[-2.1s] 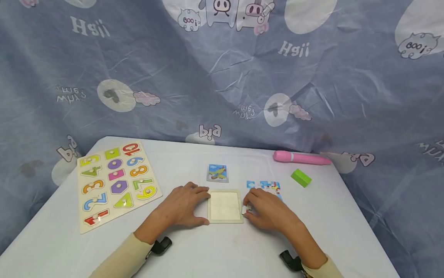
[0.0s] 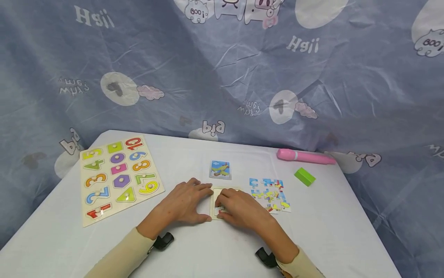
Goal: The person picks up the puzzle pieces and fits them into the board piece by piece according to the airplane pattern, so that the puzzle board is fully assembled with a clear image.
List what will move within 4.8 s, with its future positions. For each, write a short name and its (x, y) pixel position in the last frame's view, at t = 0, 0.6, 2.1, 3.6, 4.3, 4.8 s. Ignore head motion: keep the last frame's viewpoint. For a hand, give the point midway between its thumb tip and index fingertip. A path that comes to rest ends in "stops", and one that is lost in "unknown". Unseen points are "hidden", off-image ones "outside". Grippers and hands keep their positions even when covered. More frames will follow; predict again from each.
right hand: (222, 212) (222, 214) (249, 204) (273, 209) (277, 211) (277, 211)

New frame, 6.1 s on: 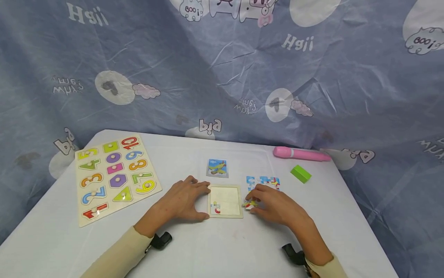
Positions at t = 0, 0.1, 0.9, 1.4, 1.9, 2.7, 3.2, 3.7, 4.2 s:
red and yellow puzzle edge piece: (250, 204) (248, 204) (238, 204) (232, 207) (225, 208) stops
right hand: (254, 208) (253, 208) (242, 208) (236, 211) (231, 212) (229, 212) (229, 212) (233, 209) (238, 208)

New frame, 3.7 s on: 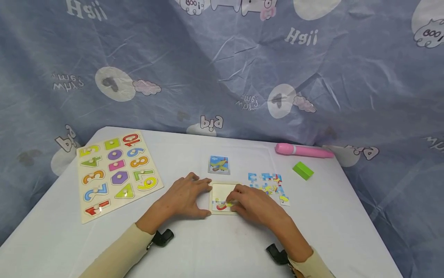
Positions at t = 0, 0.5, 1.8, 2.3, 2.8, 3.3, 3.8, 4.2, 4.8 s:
right hand: (235, 207) (240, 205) (260, 200) (267, 199) (275, 199) (283, 199) (286, 201) stops

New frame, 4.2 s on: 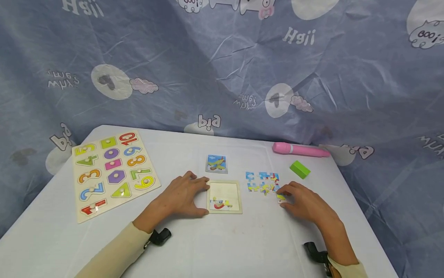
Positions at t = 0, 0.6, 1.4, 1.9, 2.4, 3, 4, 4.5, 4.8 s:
white and yellow puzzle corner piece: (282, 198) (282, 198) (278, 197) (271, 196) (265, 194) (252, 192) (240, 196) (235, 200) (234, 202)
right hand: (285, 201) (285, 203) (282, 201) (276, 199) (270, 197) (257, 194) (244, 199) (239, 203) (238, 205)

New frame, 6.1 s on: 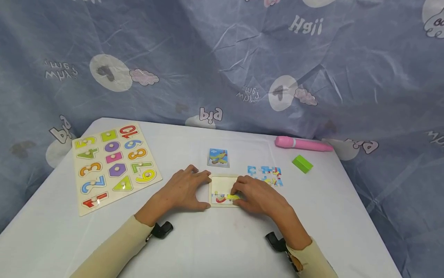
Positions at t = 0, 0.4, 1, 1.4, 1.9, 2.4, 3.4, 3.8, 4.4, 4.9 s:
right hand: (239, 201) (240, 199) (250, 190) (255, 187) (259, 184) (261, 184) (260, 184) (261, 187) (257, 187) (252, 189)

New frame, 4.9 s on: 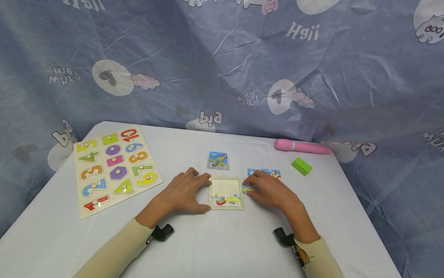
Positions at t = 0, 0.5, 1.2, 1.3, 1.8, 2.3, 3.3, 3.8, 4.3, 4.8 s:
blue and yellow puzzle edge piece: (248, 188) (241, 190) (234, 189) (233, 189) (227, 189) (221, 191) (217, 192) stops
right hand: (251, 191) (244, 191) (238, 191) (236, 190) (231, 191) (225, 194) (221, 192) (221, 192) (227, 189) (237, 187)

